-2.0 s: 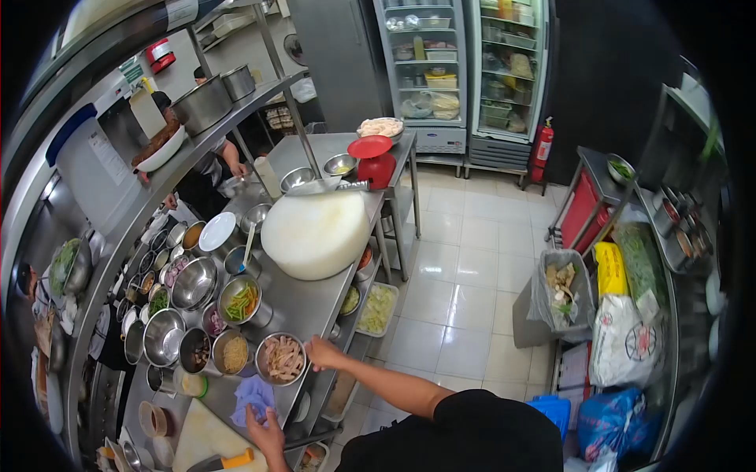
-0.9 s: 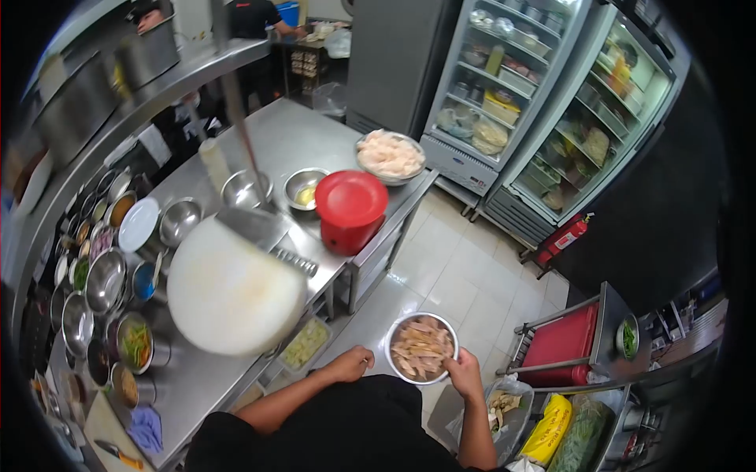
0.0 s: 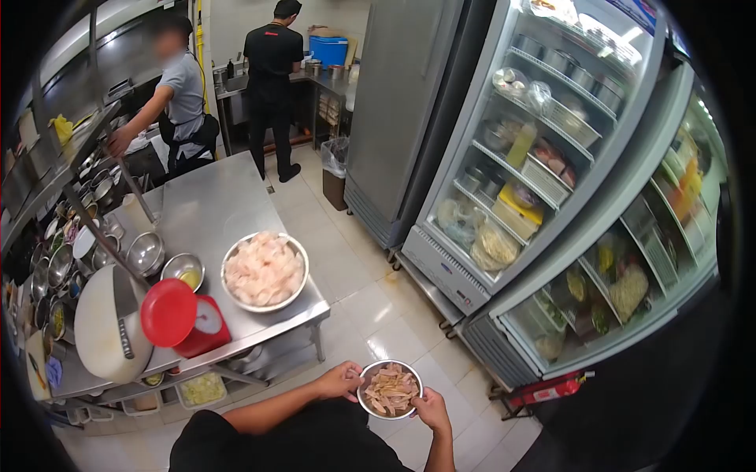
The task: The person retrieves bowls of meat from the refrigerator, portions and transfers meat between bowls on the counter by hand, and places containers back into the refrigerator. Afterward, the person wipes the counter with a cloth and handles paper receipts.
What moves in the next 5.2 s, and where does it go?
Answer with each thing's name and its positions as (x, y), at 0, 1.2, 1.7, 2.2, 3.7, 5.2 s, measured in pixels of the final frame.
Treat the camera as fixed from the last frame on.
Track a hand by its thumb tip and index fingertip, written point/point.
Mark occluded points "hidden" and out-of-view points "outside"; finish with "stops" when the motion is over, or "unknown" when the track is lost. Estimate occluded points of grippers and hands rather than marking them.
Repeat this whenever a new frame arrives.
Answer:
shallow steel bowl (darker meat strips): (390, 389) (370, 211) (357, 184) (313, 133) (205, 172) (332, 179)
grey freezer door: (402, 112) (402, 112) (413, 78) (345, 67) (379, 81) (379, 81)
left hand: (364, 382)/(363, 379) (365, 220)/(362, 219) (349, 190)/(348, 190) (307, 138)/(306, 139) (210, 181)/(204, 181) (322, 180)/(321, 179)
right hand: (413, 400)/(411, 397) (422, 129)/(435, 126) (411, 125)/(421, 125) (358, 130)/(374, 123) (367, 148)/(371, 148) (421, 132)/(422, 133)

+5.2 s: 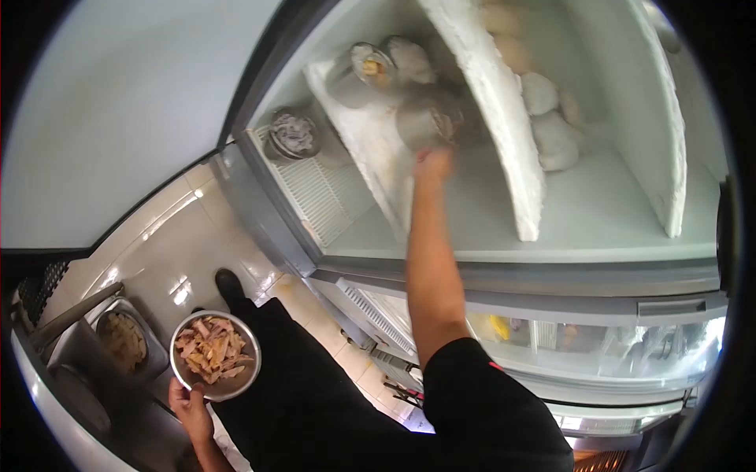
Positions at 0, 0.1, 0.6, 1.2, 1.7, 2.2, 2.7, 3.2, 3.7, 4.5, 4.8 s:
shallow steel bowl (darker meat strips): (215, 355) (213, 354) (209, 356) (213, 372) (260, 424) (231, 459) outside outside (211, 448) (217, 444) (215, 457)
deep steel pot: (430, 123) (429, 123) (414, 140) (297, 203) (167, 217) (87, 327) (88, 326) (91, 329) (87, 321) (109, 301) (99, 275)
left hand: (199, 383)/(194, 375) (198, 382)/(193, 375) (194, 383)/(191, 377) (203, 404)/(193, 390) (273, 433)/(280, 434) (253, 462)/(256, 457) outside outside (227, 458)/(239, 452) (232, 459)/(240, 452) outside/(234, 458)
right hand: (443, 147)/(442, 144) (448, 140)/(445, 138) (433, 163)/(436, 163) (343, 208)/(354, 202) (228, 167)/(239, 155) (88, 285)/(90, 266) (77, 280)/(91, 269) (95, 285)/(103, 271) (101, 294)/(98, 273) (137, 273)/(141, 249) (121, 248)/(126, 226)

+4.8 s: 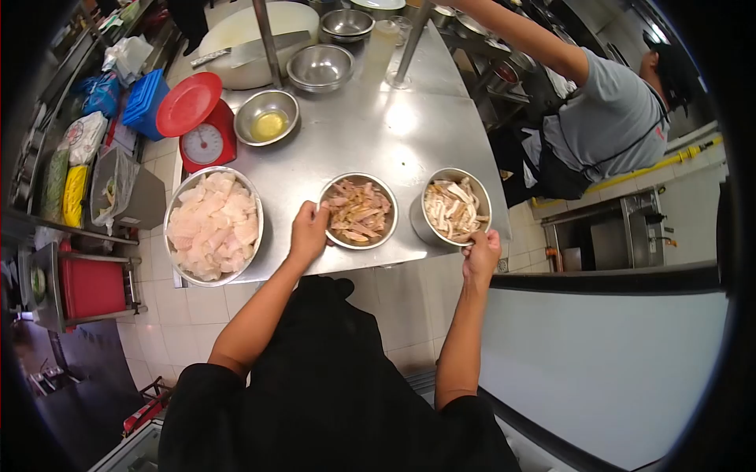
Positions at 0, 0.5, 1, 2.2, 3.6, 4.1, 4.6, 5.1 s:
deep steel pot: (452, 208) (458, 203) (457, 203) (510, 140) (483, 116) (486, 117) (507, 128) (420, 90)
steel mixing bowl: (320, 67) (321, 67) (315, 68) (451, 177) (446, 166) (446, 173) stops
left hand: (327, 202)/(325, 218) (320, 78)/(306, 82) (299, 76)/(295, 80) (433, 166)/(430, 173) (406, 172)/(405, 158) (399, 163)/(395, 144) (465, 141)/(469, 122) (388, 104)/(383, 101)
right hand: (475, 229)/(482, 234) (477, 228)/(483, 233) (477, 226)/(485, 230) (517, 163)/(519, 168) (491, 149)/(493, 154) (508, 148)/(508, 149) (526, 155)/(528, 160) (498, 158)/(496, 166)

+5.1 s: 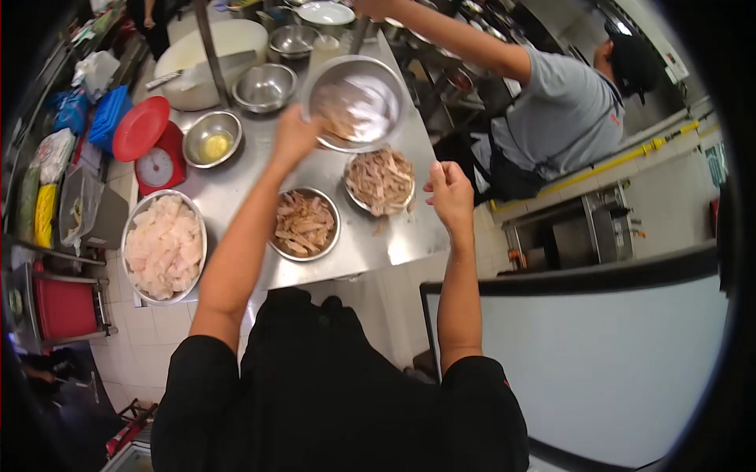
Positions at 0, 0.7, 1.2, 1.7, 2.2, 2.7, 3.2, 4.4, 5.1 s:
shallow steel bowl (darker meat strips): (302, 224) (302, 224) (302, 224) (302, 224) (302, 224) (302, 224) (302, 224) (311, 154) (300, 109)
deep steel pot: (353, 104) (310, 144) (407, 118) (419, 116) (414, 112) (370, 96) (329, 95) (283, 196) (267, 212)
left hand: (322, 120)/(318, 117) (277, 158)/(282, 149) (360, 117)/(361, 112) (378, 119)/(381, 105) (378, 116)/(382, 103) (334, 95)/(332, 86) (294, 104)/(287, 111) (255, 186)/(252, 192) (244, 224)/(239, 232)
right hand: (434, 166)/(433, 173) (413, 170)/(416, 168) (364, 121)/(364, 118) (377, 114)/(385, 104) (379, 145)/(382, 138) (361, 166)/(368, 158) (365, 153)/(374, 140) (346, 172)/(349, 175) (314, 126)/(311, 122)

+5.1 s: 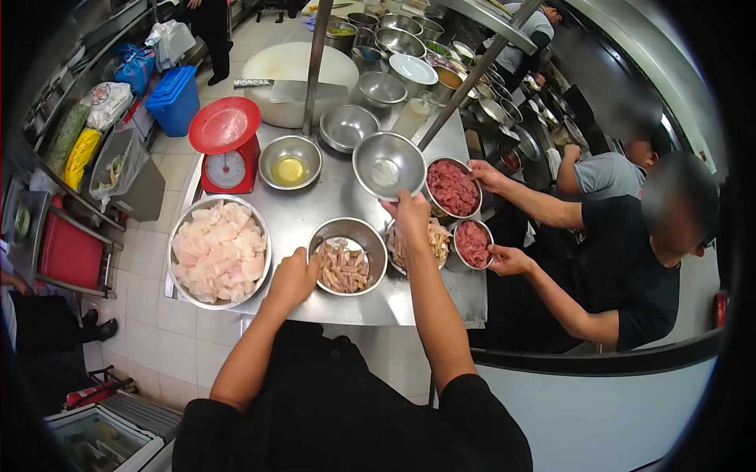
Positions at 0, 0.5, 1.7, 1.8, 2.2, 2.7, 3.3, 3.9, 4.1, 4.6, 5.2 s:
shallow steel bowl (darker meat strips): (389, 166) (378, 81) (356, 127) stops
deep steel pot: (347, 257) (335, 263) (366, 271) (363, 270) (370, 276) (364, 284) stops
steel mixing bowl: (421, 245) (421, 245) (421, 245) (421, 245) (417, 250) (450, 255) (378, 207) (368, 235) (371, 241) stops
left hand: (315, 259)/(305, 263) (303, 274)/(293, 284) (334, 275)/(307, 247) (333, 275)/(305, 246) (353, 283)/(326, 231) (359, 295)/(333, 222) (313, 186)/(318, 171) (342, 228)/(324, 204) (357, 234)/(327, 205) (378, 276)/(324, 217) (371, 298)/(335, 230)
right hand: (400, 188)/(397, 182) (385, 95)/(385, 99) (443, 279)/(434, 279) (442, 271)/(435, 268) (426, 267)/(422, 264) (463, 272)/(459, 266) (411, 216)/(411, 210) (402, 242)/(406, 232) (397, 246)/(401, 249) (387, 257)/(399, 242) (388, 256)/(400, 225)

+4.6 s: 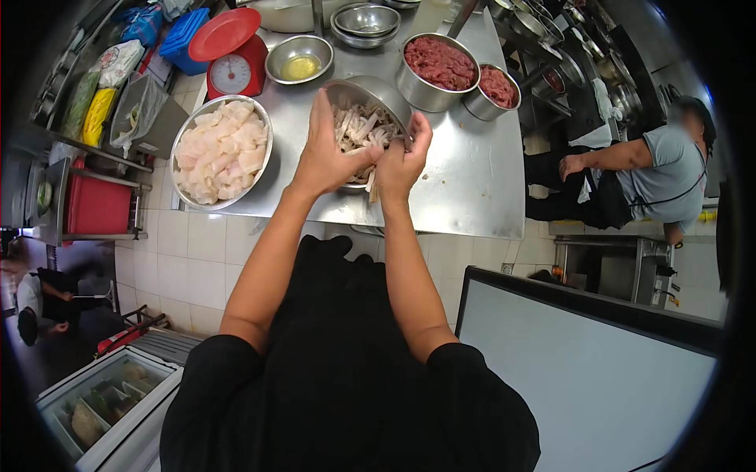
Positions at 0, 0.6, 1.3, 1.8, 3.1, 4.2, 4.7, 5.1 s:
steel mixing bowl: (366, 116) (365, 108) (363, 111) (410, 87) (417, 77) (354, 1) (367, 55) (367, 55)
left hand: (383, 155)/(321, 92) (377, 183)/(328, 99) (382, 153)/(380, 104) (399, 139)/(395, 115) (366, 79)/(353, 85) (308, 25)/(297, 34) (287, 111)/(289, 109) (291, 107)/(290, 102)
right hand: (398, 137)/(413, 120) (399, 135)/(410, 95) (396, 137)/(407, 99) (426, 117)/(450, 94) (450, 96)/(446, 88) (375, 185)/(398, 171) (348, 171)/(356, 162) (382, 145)/(383, 141)

